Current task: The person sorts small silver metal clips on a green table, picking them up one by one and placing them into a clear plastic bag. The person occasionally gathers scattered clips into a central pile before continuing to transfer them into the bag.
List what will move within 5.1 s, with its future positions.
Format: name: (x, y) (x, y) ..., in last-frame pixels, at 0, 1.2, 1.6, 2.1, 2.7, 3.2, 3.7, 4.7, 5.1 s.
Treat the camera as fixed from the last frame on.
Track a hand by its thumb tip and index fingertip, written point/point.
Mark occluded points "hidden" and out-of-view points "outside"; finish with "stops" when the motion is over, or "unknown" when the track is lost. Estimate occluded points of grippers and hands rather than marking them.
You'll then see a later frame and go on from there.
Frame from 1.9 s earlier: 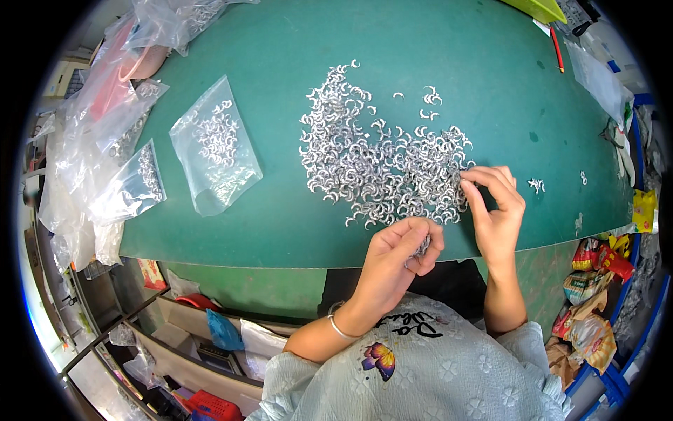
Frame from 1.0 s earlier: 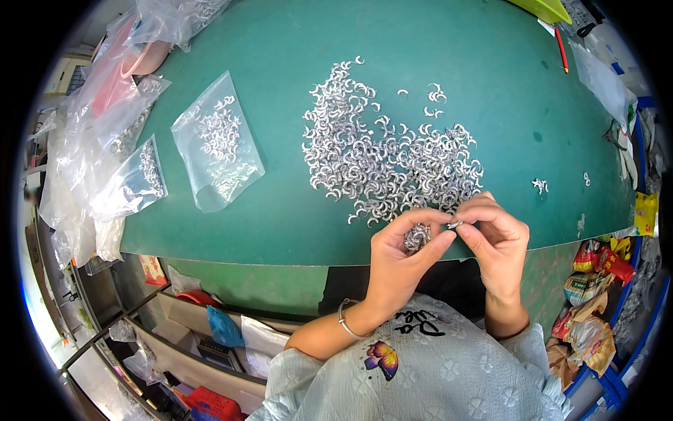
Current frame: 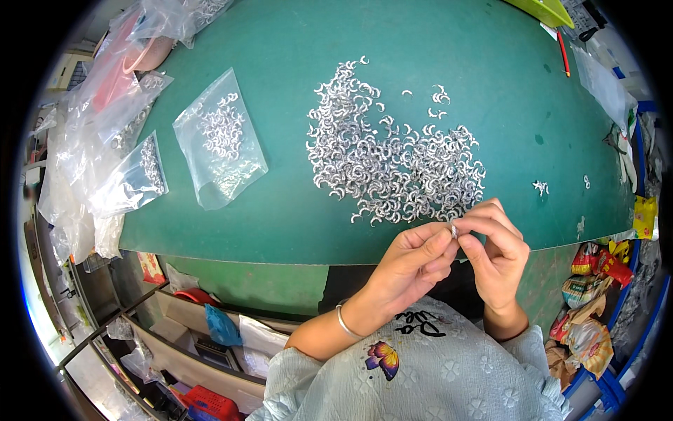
handful of silver clips: hidden (418, 234) (419, 241) (421, 240) (405, 243) (415, 248) (410, 242) (421, 242) (407, 242)
curved silver clip: hidden hidden hidden hidden hidden hidden (478, 195) (455, 235) hidden
left hand: (439, 229)/(459, 235) (449, 233)/(453, 217) (449, 239)/(454, 230) (449, 236)/(454, 230) (407, 222)/(425, 222) (426, 229)/(442, 225) (432, 235)/(442, 227) (446, 241)/(444, 238) (429, 242)/(422, 238)
right hand: (456, 236)/(457, 222) (462, 229)/(457, 214) (460, 242)/(462, 220) (456, 241)/(460, 228) (449, 204)/(451, 183) (475, 184)/(478, 179) (482, 197)/(483, 188) (458, 234)/(461, 225) (450, 219)/(460, 189)

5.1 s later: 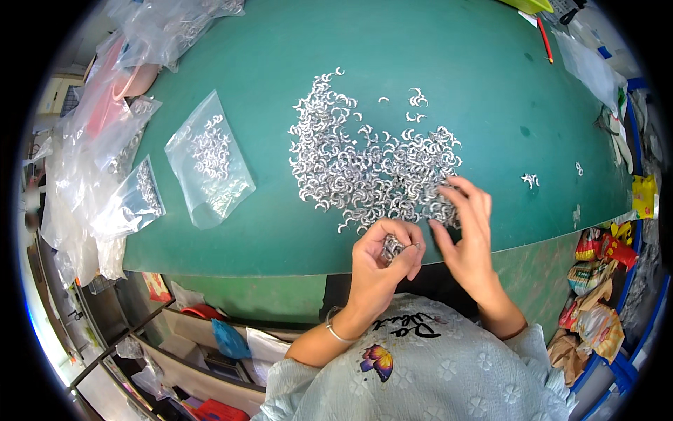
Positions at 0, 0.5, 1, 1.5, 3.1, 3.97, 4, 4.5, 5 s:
handful of silver clips: (392, 248) (395, 250) (398, 252) (398, 251) (390, 259) (394, 246) (397, 246) (405, 250) (405, 256)
curved silver clip: hidden (425, 194) (438, 235) (436, 239) hidden hidden hidden hidden hidden
curved silver clip: hidden hidden hidden hidden hidden (438, 218) (437, 226) (439, 242) (443, 249)
left hand: (415, 246)/(407, 243) (398, 240)/(413, 235) (424, 246)/(422, 228) (427, 246)/(427, 238) (391, 235)/(405, 237) (419, 237)/(423, 225) (422, 237)/(424, 224) (428, 245)/(432, 240) (437, 257)/(434, 249)
right hand: (438, 221)/(444, 190) (431, 199)/(430, 187) (444, 231)/(438, 225) (439, 240)/(440, 230) (462, 202)/(469, 190) (442, 225)/(447, 216) (441, 229)/(446, 220) (437, 248)/(445, 236) (443, 247)/(449, 238)

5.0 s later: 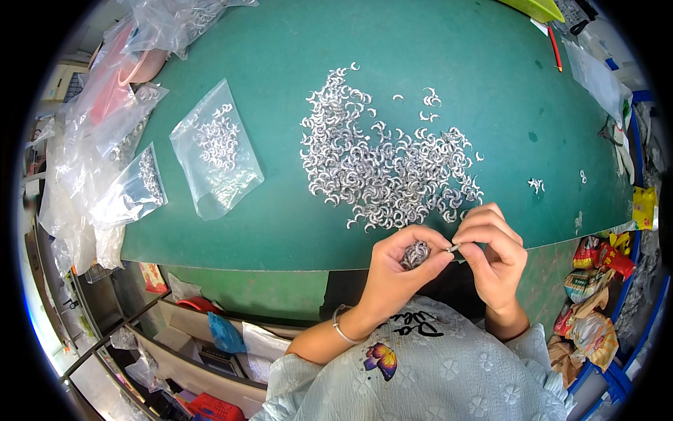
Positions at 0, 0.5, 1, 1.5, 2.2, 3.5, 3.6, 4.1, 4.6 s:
handful of silver clips: (415, 255) (418, 257) (385, 277) (382, 277) (362, 275) (365, 261) (365, 277) (348, 262) (360, 266)
curved silver clip: hidden hidden hidden (370, 229) (370, 229) (370, 229) (370, 229) (377, 234) (385, 253)
left hand: (447, 256)/(445, 248) (445, 258)/(444, 253) (392, 278)/(391, 280) (403, 272)/(418, 272) (382, 267)/(397, 268) (375, 258)/(384, 256) (368, 257)/(378, 258) (363, 250)/(375, 246) (382, 259)/(386, 253)
right hand: (454, 246)/(461, 238) (449, 253)/(459, 245) (391, 240)/(383, 215) (443, 191)/(442, 185) (396, 225)/(396, 217) (393, 256)/(394, 246) (392, 247)/(395, 234) (388, 240)/(382, 231) (391, 257)/(390, 246)

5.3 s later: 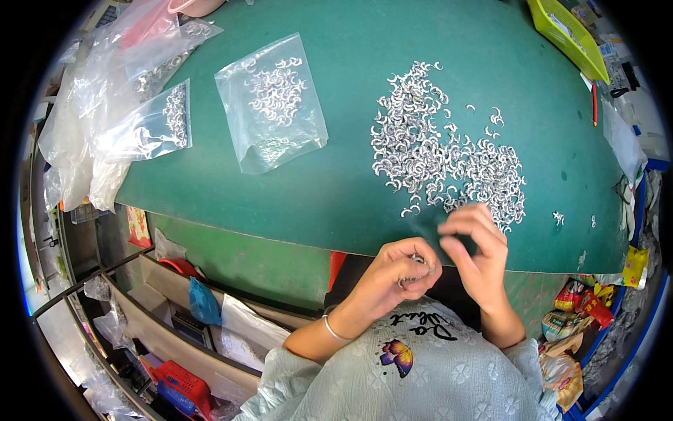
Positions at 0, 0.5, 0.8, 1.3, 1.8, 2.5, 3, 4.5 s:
handful of silver clips: (412, 270) (406, 257) (403, 250) (412, 251) (412, 256) (406, 266) hidden (398, 254)
curved silver clip: hidden hidden (456, 205) (442, 244) (445, 249) hidden hidden hidden
left hand: (423, 267)/(427, 265) (422, 245)/(435, 251) (424, 242)/(436, 238) (434, 245)/(441, 242) (440, 254)/(442, 244) (412, 239)/(420, 261) (414, 239)/(428, 242) (423, 248)/(424, 243)
right hand: (439, 242)/(445, 229) (453, 206)/(452, 196) (464, 205)/(461, 199) (447, 245)/(450, 235) (447, 254)/(452, 244) (415, 212)/(415, 179) (453, 204)/(451, 196) (432, 248)/(437, 239)

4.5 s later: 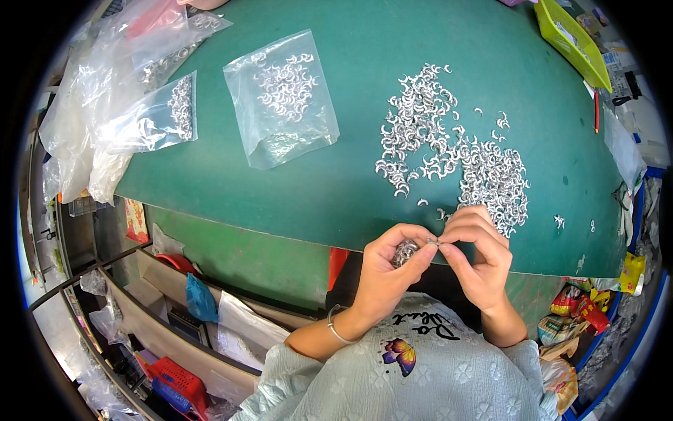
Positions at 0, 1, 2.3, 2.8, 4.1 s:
handful of silver clips: (405, 253) (403, 250) (412, 261) (415, 268) (408, 251)
curved silver clip: (422, 202) (437, 237) hidden hidden hidden
left hand: (430, 247)/(431, 243) (431, 245)/(431, 232) (412, 227)/(423, 260) (423, 236)/(439, 252) (431, 244)/(435, 243)
right hand: (439, 247)/(445, 239) (439, 237)/(445, 233) (426, 196)/(421, 185) (420, 191)/(420, 178) (433, 182)/(429, 171)

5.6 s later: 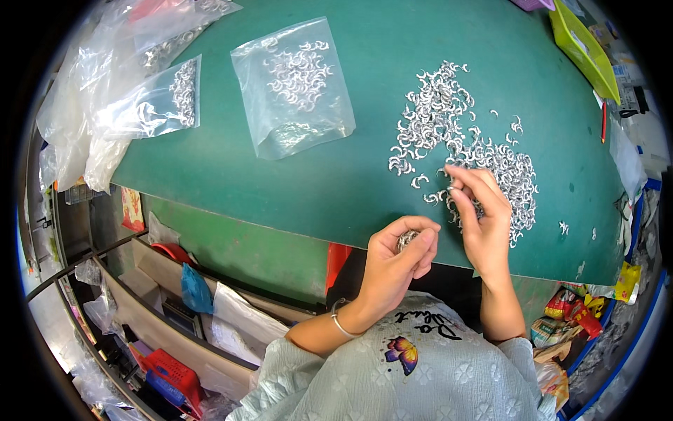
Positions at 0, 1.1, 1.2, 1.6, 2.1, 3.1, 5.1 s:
handful of silver clips: (408, 241) (417, 246) (417, 246) (410, 247) (419, 250) (409, 243) hidden
left hand: (428, 232)/(436, 229) (436, 247)/(430, 243) (436, 249)/(430, 245) (432, 243)/(435, 243) (430, 245)/(441, 246) (437, 242)/(436, 224) unknown
right hand: (448, 196)/(449, 182) (431, 168)/(434, 144) (418, 155)/(418, 129) (447, 197)/(447, 188) (431, 149)/(431, 139) (449, 234)/(449, 220) (451, 154)/(448, 148)

